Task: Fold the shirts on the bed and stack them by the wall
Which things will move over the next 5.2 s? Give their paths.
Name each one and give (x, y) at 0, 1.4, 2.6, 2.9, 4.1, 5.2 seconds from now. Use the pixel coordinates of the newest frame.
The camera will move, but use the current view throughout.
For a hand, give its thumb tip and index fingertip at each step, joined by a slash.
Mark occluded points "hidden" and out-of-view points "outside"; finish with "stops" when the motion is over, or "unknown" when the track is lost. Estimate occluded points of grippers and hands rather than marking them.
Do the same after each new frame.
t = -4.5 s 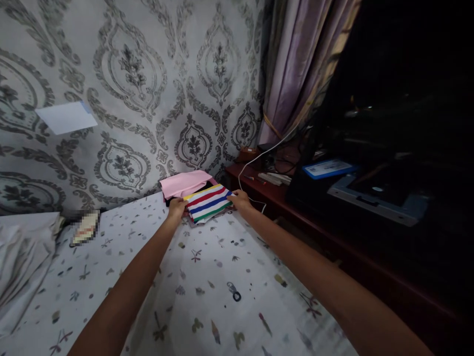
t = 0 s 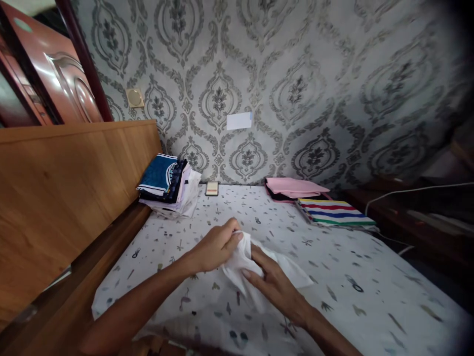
white T-shirt with black logo: (248, 265) (257, 227) (254, 261) (253, 260) (243, 261) (245, 258)
left hand: (245, 232)/(241, 241) (234, 157)/(229, 149) (191, 270)/(196, 277) (206, 218)/(207, 220) (206, 204)/(206, 205) (205, 202)/(203, 204)
right hand: (241, 264)/(232, 251) (317, 214)/(309, 212) (342, 351)/(330, 348) (294, 258)/(286, 255) (263, 207)/(261, 205) (279, 212)/(276, 206)

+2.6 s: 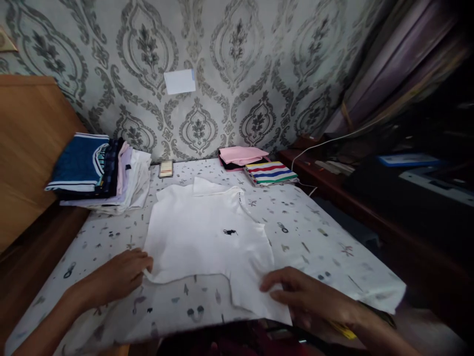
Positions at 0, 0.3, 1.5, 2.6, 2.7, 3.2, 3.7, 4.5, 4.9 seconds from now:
left hand: (140, 270)/(149, 274) (155, 206)/(158, 208) (159, 189)/(159, 190) (157, 187)/(156, 190) (155, 188)/(154, 192) (153, 204)/(148, 196) (156, 197)/(162, 197) (150, 203)/(150, 203) (152, 211)/(150, 214)
right hand: (273, 292)/(265, 290) (240, 224)/(235, 222) (217, 179)/(215, 178) (231, 181)/(228, 176) (226, 188)/(223, 182) (222, 199)/(219, 194) (154, 306)/(157, 286) (162, 300)/(149, 303) (202, 279)/(190, 267)

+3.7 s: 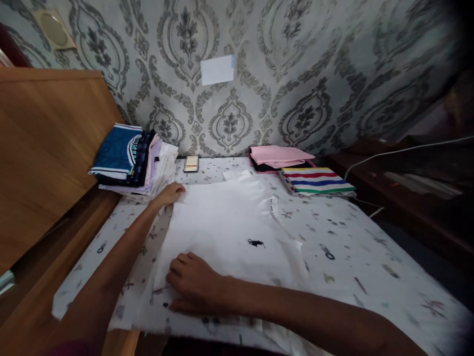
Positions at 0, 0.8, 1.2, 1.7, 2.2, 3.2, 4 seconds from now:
left hand: (179, 193)/(185, 193) (173, 197)/(173, 198) (174, 206)/(173, 208) (209, 219)/(201, 204) (214, 210)/(206, 196) (242, 242)/(241, 220) (267, 339)/(271, 336)
right hand: (169, 305)/(174, 285) (178, 304)/(165, 302) (221, 291)/(209, 274) (236, 283)/(227, 261) (236, 284)/(227, 263) (301, 251)/(296, 241) (315, 334)/(295, 305)

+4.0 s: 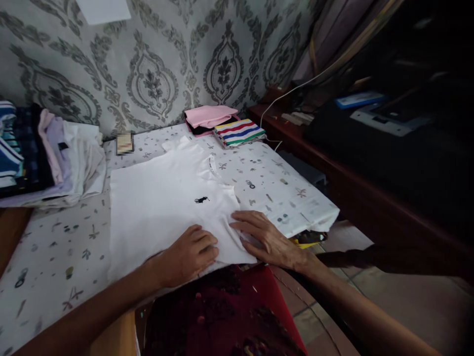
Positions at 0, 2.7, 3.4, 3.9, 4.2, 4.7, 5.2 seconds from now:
white T-shirt with black logo: (172, 206) (176, 202) (174, 211) (175, 212) (176, 211) (177, 211) (180, 211)
left hand: (213, 261)/(218, 257) (122, 169)/(124, 171) (116, 186)/(123, 188) (114, 192)/(122, 191) (138, 187)/(144, 184) (152, 185)/(157, 183) (152, 184)/(158, 183)
right hand: (243, 240)/(230, 229) (179, 125)/(181, 126) (208, 175)/(205, 173) (207, 176)/(205, 176) (209, 150)/(210, 154) (211, 153)/(213, 153) (204, 151)/(200, 148)

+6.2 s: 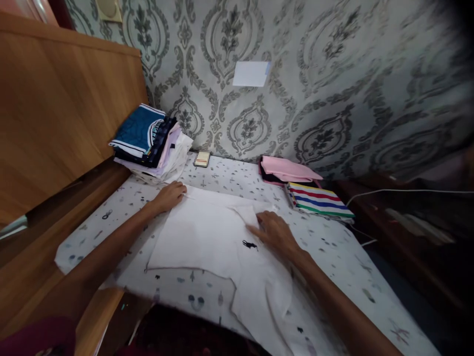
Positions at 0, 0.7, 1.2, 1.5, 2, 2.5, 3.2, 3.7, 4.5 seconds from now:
white T-shirt with black logo: (218, 237) (220, 240) (221, 240) (225, 245) (225, 242) (222, 241) (224, 240) (227, 240) (223, 218)
left hand: (180, 195)/(185, 196) (185, 195)/(186, 196) (198, 203)/(202, 196) (233, 230)/(237, 230) (231, 220)/(229, 224) (230, 235)/(234, 215) (170, 266)/(174, 254) (162, 254)/(170, 251) (184, 208)/(180, 207)
right hand: (252, 224)/(257, 224) (258, 237)/(248, 225) (267, 236)/(259, 231) (273, 219)/(271, 219) (272, 222)/(269, 216) (239, 226)/(239, 211) (278, 338)/(269, 305) (291, 332)/(291, 351) (280, 211)/(277, 214)

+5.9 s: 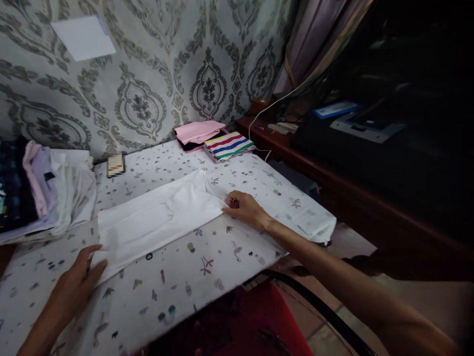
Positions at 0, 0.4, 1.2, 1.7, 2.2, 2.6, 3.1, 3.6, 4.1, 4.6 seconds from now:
white T-shirt with black logo: (163, 218) (169, 213) (172, 213) (170, 214) (173, 214) (169, 215) (168, 215) (154, 222) stops
right hand: (224, 210)/(229, 208) (223, 206)/(225, 203) (228, 208)/(223, 203) (228, 208)/(221, 203) (238, 191)/(234, 190) (228, 207)/(229, 209) (229, 206)/(227, 206) (178, 206)/(170, 206) (171, 200)/(171, 202) (170, 195)/(170, 196)

